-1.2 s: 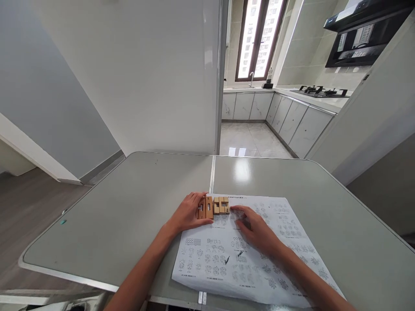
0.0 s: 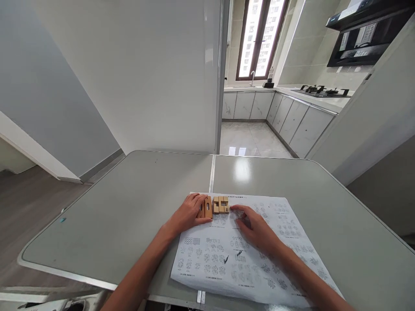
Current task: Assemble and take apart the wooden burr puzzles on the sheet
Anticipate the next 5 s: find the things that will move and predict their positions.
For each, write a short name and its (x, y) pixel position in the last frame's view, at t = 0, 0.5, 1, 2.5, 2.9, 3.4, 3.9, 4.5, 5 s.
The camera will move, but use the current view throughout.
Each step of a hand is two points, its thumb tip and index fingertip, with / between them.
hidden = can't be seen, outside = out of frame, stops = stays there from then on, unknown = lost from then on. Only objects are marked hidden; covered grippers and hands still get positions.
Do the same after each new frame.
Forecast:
brown wooden piece with closed slot: (208, 207) (206, 211) (207, 227) (246, 244) (253, 251) (256, 256) (251, 254) (253, 262) (255, 262)
brown notched wooden piece: (202, 209) (199, 214) (199, 230) (237, 245) (239, 241) stops
brown notched wooden piece: hidden hidden hidden (226, 247) (222, 245) (217, 243) (232, 249) (237, 253) (238, 255)
left hand: (211, 221)/(211, 197) (208, 225)/(206, 199) (207, 245)/(207, 211) (225, 267)/(227, 224) (227, 254)/(220, 235) (217, 248)/(214, 246) (223, 243)/(222, 245) (236, 245)/(235, 252) (231, 246)/(230, 251)
right hand: (240, 220)/(232, 209) (240, 220)/(232, 210) (241, 219)/(233, 209) (246, 261)/(238, 224) (253, 270)/(245, 231) (257, 274)/(253, 236) (247, 278)/(255, 234) (249, 289)/(258, 239) (258, 281)/(256, 235)

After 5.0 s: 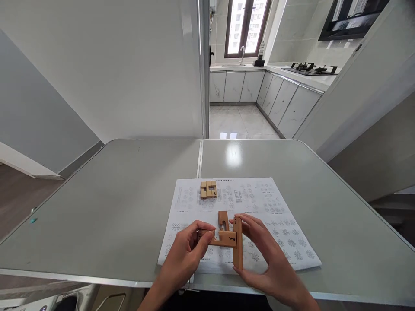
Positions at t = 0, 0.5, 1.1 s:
left hand: (214, 231)/(214, 235) (219, 229)/(218, 228) (217, 231)/(218, 244)
right hand: (241, 260)/(239, 219) (240, 256)/(232, 218) (235, 258)/(227, 219)

